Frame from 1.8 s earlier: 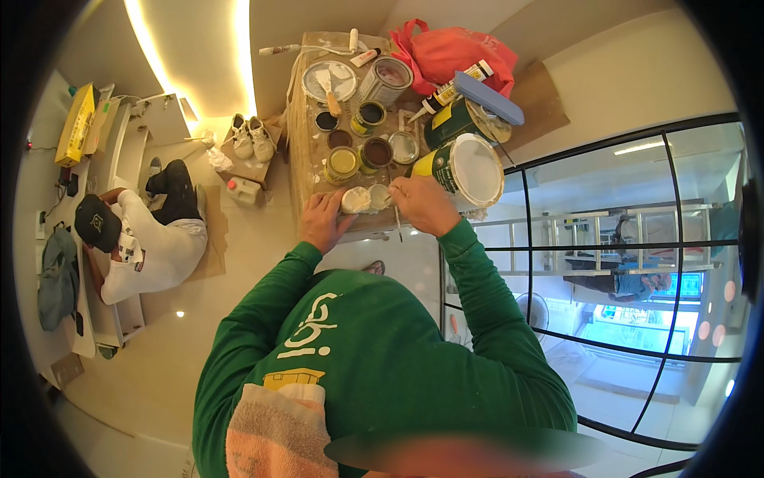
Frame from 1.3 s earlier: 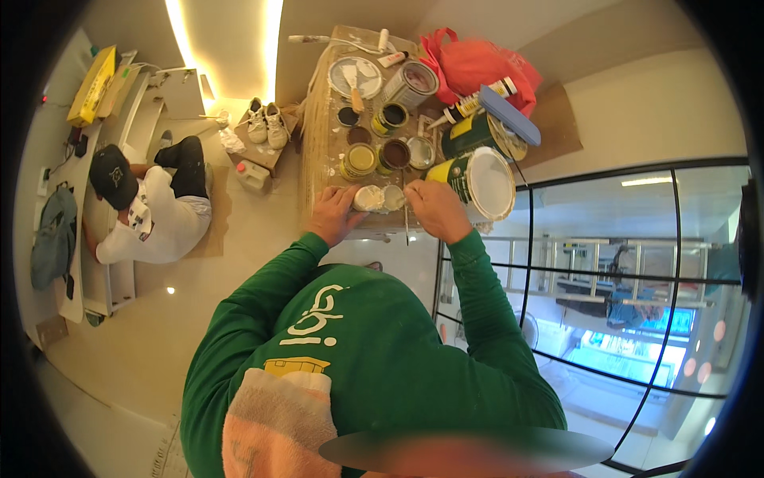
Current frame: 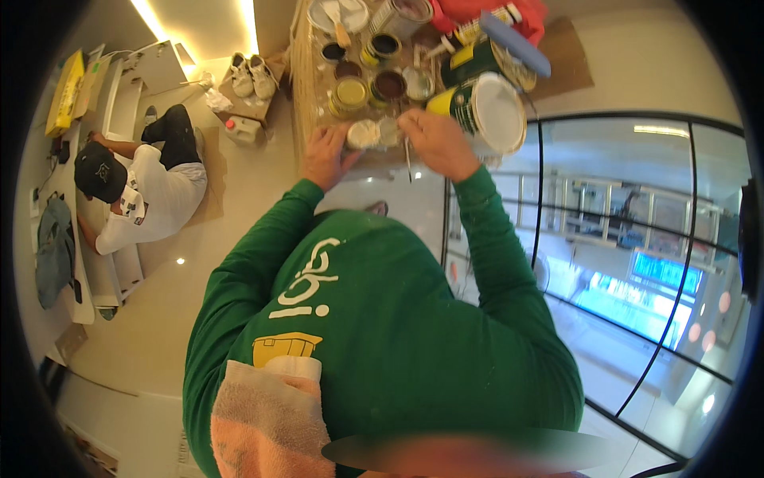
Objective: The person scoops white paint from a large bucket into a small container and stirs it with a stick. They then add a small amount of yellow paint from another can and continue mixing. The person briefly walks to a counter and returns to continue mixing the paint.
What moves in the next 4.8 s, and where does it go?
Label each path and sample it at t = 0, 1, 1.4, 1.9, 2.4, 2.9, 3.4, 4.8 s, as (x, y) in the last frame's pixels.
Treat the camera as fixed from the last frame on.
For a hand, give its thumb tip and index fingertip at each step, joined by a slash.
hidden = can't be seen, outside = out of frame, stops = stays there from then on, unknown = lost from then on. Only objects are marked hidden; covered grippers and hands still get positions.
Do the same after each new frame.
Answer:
thin black-handled paintbrush: (523, 92) (523, 92) (523, 92) (520, 83) (589, 93) (592, 90) (613, 93) (188, 360)
left hand: (357, 152)/(350, 123) (349, 151)/(340, 118) (334, 156)/(315, 126) (340, 237)/(308, 229) (334, 303)/(328, 310) (342, 300)/(339, 308) (285, 186)/(287, 174) (201, 342)/(204, 323)
right hand: (405, 121)/(410, 128) (412, 133)/(432, 103) (545, 129)/(554, 120) (513, 99)/(514, 85) (600, 127)/(590, 117) (598, 118)/(588, 108) (607, 118)/(593, 104) (205, 268)/(189, 269)

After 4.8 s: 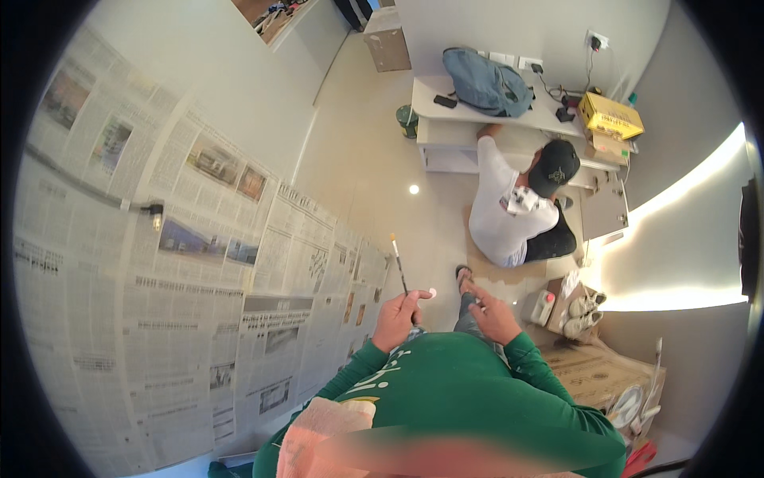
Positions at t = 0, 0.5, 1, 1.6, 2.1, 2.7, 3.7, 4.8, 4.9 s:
thin black-handled paintbrush: (401, 272) (387, 166) (335, 187) (302, 117) (297, 57) (310, 19) outside stops
left hand: (415, 294)/(428, 298) (399, 175)/(412, 182) (344, 185)/(351, 190) (306, 115)/(314, 119) (301, 55)/(308, 58) (311, 18)/(316, 20) outside stops
right hand: (472, 309)/(471, 288) (474, 204)/(474, 196) (436, 156)/(441, 154) (438, 163)/(439, 164) (355, 57)/(352, 57) (387, 82)/(391, 86) outside outside outside

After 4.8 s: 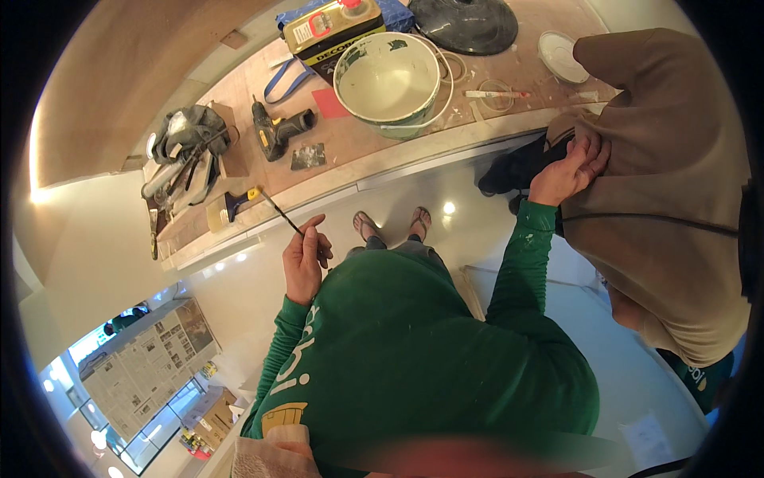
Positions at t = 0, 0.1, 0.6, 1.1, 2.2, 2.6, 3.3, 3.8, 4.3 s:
thin black-handled paintbrush: (282, 213) (287, 211) (308, 207) (284, 191) (269, 231) (214, 276) (193, 296) (165, 300) (165, 349)
left hand: (309, 229)/(322, 218) (313, 227)/(326, 217) (325, 219)/(340, 208) (312, 213)/(330, 201) (293, 253)/(309, 241) (233, 287)/(246, 272) (203, 297)/(212, 285) (173, 304)/(179, 292) (171, 346)/(174, 336)
right hand: (583, 143)/(591, 132) (586, 149)/(596, 139) (514, 167)/(508, 167) (498, 145)/(485, 146) (385, 243)/(391, 236) (351, 260)/(361, 246) (256, 271)/(258, 256) (229, 282)/(234, 267) (205, 321)/(206, 311)

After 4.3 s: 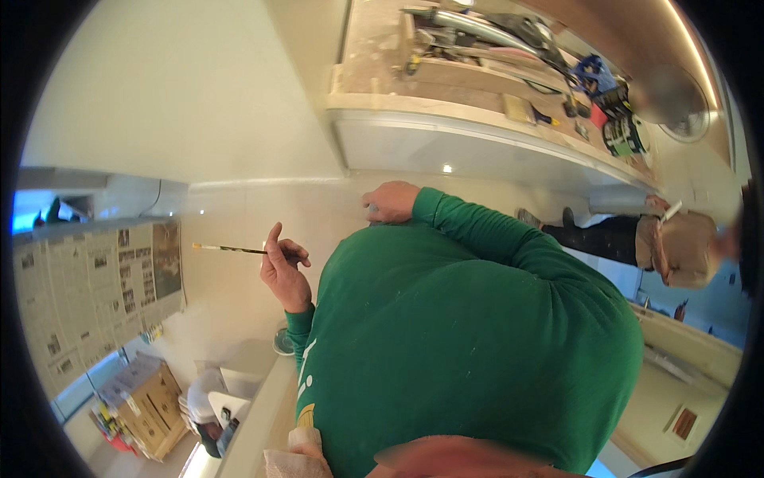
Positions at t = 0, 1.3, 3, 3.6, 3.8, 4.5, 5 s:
thin black-handled paintbrush: (233, 249) (144, 345) (125, 431) (121, 419) stops
putty knife with yellow and black handle: (411, 54) (203, 217) (111, 407) (116, 414) stops
left hand: (268, 245)/(279, 226) (148, 342)/(148, 331) (124, 428)/(125, 425) (120, 417)/(123, 423) stops
right hand: (366, 221)/(364, 209) (222, 217)/(225, 209) (112, 408)/(113, 406) (116, 415)/(119, 414) stops

